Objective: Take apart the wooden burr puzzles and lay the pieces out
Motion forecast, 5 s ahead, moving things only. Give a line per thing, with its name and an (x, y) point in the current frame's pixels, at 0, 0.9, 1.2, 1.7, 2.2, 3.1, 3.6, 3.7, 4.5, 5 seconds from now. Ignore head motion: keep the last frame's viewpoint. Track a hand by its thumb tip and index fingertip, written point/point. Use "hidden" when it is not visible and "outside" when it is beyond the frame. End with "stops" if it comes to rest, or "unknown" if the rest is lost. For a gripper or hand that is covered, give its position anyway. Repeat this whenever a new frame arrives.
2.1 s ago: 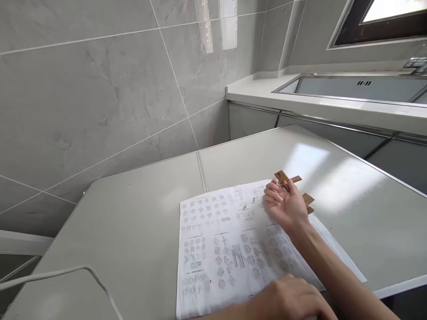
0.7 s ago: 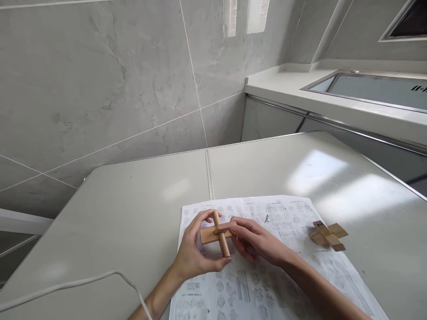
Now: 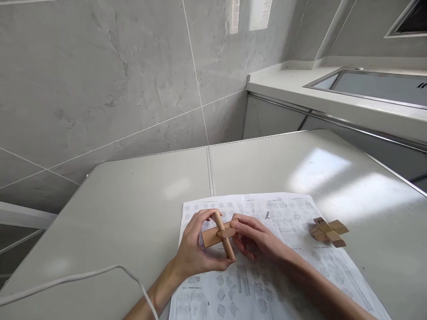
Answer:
flat wooden slat with cross-shaped notch: (216, 235) (217, 243) (216, 234) (219, 231) (221, 230) (216, 223) (213, 220) (213, 220) (226, 210) (230, 202)
flat slotted wooden slat marked 2: (226, 233) (229, 243) (227, 233) (220, 228) (222, 228) (225, 224) (223, 218) (222, 217) (215, 221) (211, 213)
flat slotted wooden slat marked 3: (225, 239) (225, 246) (222, 236) (225, 232) (226, 233) (225, 239) (221, 233) (221, 233) (220, 233) (206, 222)
left hand: (232, 258)/(219, 213) (229, 261)/(221, 216) (227, 249)/(214, 212) (227, 243)/(219, 211) (230, 245)/(219, 211) (235, 258)/(224, 219) (228, 246)/(221, 213) (228, 247)/(220, 212) (230, 247)/(218, 211) (205, 230)/(219, 213)
right hand: (231, 221)/(238, 237) (232, 228)/(240, 244) (235, 215)/(233, 222) (230, 223)/(230, 227) (231, 222)/(234, 232) (233, 220)/(233, 221) (226, 234)/(223, 230) (227, 232)/(225, 228) (232, 221)/(229, 216) (237, 210)/(238, 207)

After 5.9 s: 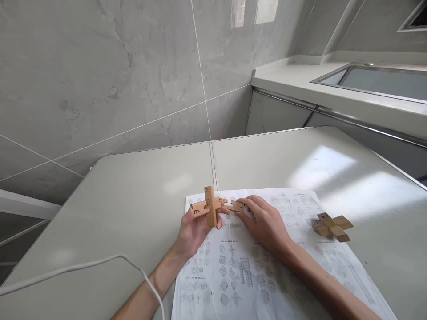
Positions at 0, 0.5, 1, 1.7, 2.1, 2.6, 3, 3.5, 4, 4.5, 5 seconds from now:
flat slotted wooden slat marked 2: (210, 206) (211, 205) (212, 206) (217, 208) (230, 210) (231, 209) (231, 210) (231, 211) (229, 214) (227, 215) (223, 206)
flat slotted wooden slat marked 3: (202, 208) (203, 207) (204, 208) (211, 213) (226, 227) (227, 231) (230, 234) (243, 217) (244, 219) (242, 225) (236, 227)
left hand: (192, 203)/(223, 205) (192, 203)/(222, 205) (194, 204)/(223, 205) (206, 215)/(227, 207) (229, 246)/(234, 209) (232, 253)/(237, 215) (237, 260)/(237, 213) (231, 226)/(237, 208) (231, 224)/(237, 208) (230, 224)/(235, 210) (219, 215)/(223, 208)
right hand: (239, 209)/(238, 204) (238, 212)/(236, 206) (237, 212)/(235, 207) (239, 216)/(233, 200) (231, 227)/(222, 217) (231, 222)/(224, 216) (232, 220)/(223, 214) (236, 218)/(230, 210) (234, 221)/(230, 215) (233, 222)/(230, 217) (231, 232)/(224, 229)

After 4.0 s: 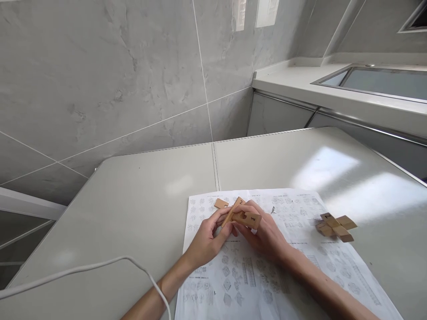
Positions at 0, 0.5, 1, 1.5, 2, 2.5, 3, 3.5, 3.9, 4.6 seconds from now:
flat wooden slat with cross-shaped notch: (223, 205) (223, 205) (223, 205) (223, 205) (223, 205) (223, 205) (223, 205) (223, 205) (230, 210) (232, 215)
flat slotted wooden slat marked 2: (232, 213) (230, 215) (226, 205) (227, 203) (215, 198) (219, 210) (220, 217) (221, 219) (222, 220) (225, 224)
flat slotted wooden slat marked 3: (247, 219) (245, 225) (239, 226) (238, 224) (241, 211) (243, 195) (240, 200) (239, 202) (236, 204) (234, 206)
left hand: (234, 223)/(239, 208) (233, 224)/(237, 210) (221, 215)/(226, 208) (222, 216)/(226, 205) (210, 204)/(214, 203) (221, 210)/(218, 214) (217, 208)/(218, 222) (218, 209)/(211, 215) (219, 210)/(211, 209) (227, 218)/(222, 207)
right hand: (236, 221)/(232, 214) (236, 222)/(232, 217) (234, 231)/(227, 229) (232, 230)/(229, 230) (240, 222)/(234, 222) (248, 201)/(243, 203) (246, 202)/(242, 202) (244, 204)/(241, 203) (243, 205)/(239, 205) (244, 206)/(237, 206)

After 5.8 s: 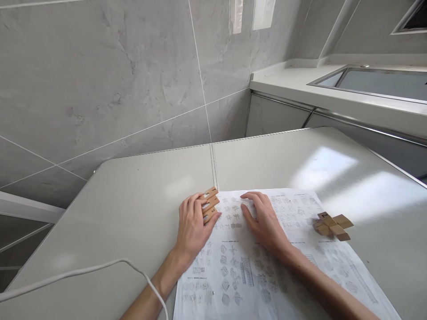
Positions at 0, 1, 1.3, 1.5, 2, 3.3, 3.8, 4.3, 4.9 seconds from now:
flat wooden slat with cross-shaped notch: (210, 204) (199, 205) stops
flat slotted wooden slat marked 2: (208, 215) (199, 218) stops
flat slotted wooden slat marked 3: (209, 194) (198, 196) stops
notched wooden block with round logo: (333, 226) (333, 226) (332, 224) (333, 225) (309, 217) (226, 224) (230, 229) (230, 225) (229, 223)
plain notched wooden block: (340, 222) (340, 222) (337, 222) (338, 222) (312, 212) (233, 220) (237, 231) (227, 227) (225, 226)
plain notched wooden block: (326, 230) (326, 230) (325, 230) (327, 230) (310, 225) (231, 232) (235, 240) (233, 234) (234, 231)
left hand: (219, 212)/(209, 203) (233, 233)/(231, 214) (240, 244)/(242, 224) (242, 248)/(245, 228) (243, 250)/(245, 231) (240, 244)/(234, 216) (242, 260)/(236, 222) (239, 243)/(227, 215) (241, 239)/(230, 215)
right hand: (245, 205)/(241, 200) (320, 226)/(315, 215) (334, 235)/(334, 223) (331, 232)/(338, 228) (316, 227)/(318, 222) (238, 226)/(236, 238) (240, 243)/(243, 235) (236, 230)/(236, 229) (239, 224)/(234, 224)

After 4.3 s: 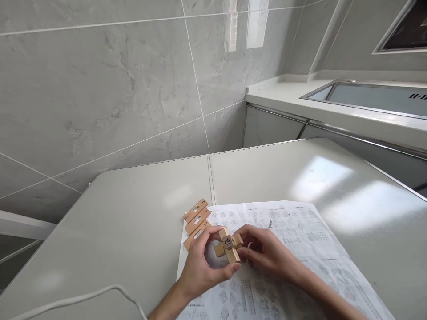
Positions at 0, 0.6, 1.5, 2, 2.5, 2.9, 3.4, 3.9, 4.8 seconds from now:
notched wooden block with round logo: (230, 244) (228, 242) (236, 225) (236, 242) (234, 242) (235, 246) (227, 267) (243, 228) (239, 238)
plain notched wooden block: (226, 247) (224, 245) (228, 233) (227, 236) (236, 237) (239, 240) (231, 239) (219, 236) (221, 243)
plain notched wooden block: (232, 254) (234, 251) (232, 243) (231, 234) (230, 231) (230, 231) (232, 238) stops
left hand: (239, 265)/(226, 233) (241, 259)/(229, 232) (228, 245)/(224, 221) (225, 239)/(229, 253) (235, 252)/(233, 261) (236, 250)/(233, 259) (234, 248)/(225, 261) (222, 242)/(209, 260) (223, 255)/(214, 264)
right hand: (236, 249)/(236, 248) (239, 242)/(234, 242) (240, 234)/(236, 234) (241, 259)/(245, 264) (242, 253)/(245, 253) (243, 257)/(246, 269) (237, 281)/(246, 278) (247, 237)/(260, 242) (244, 245)/(253, 251)

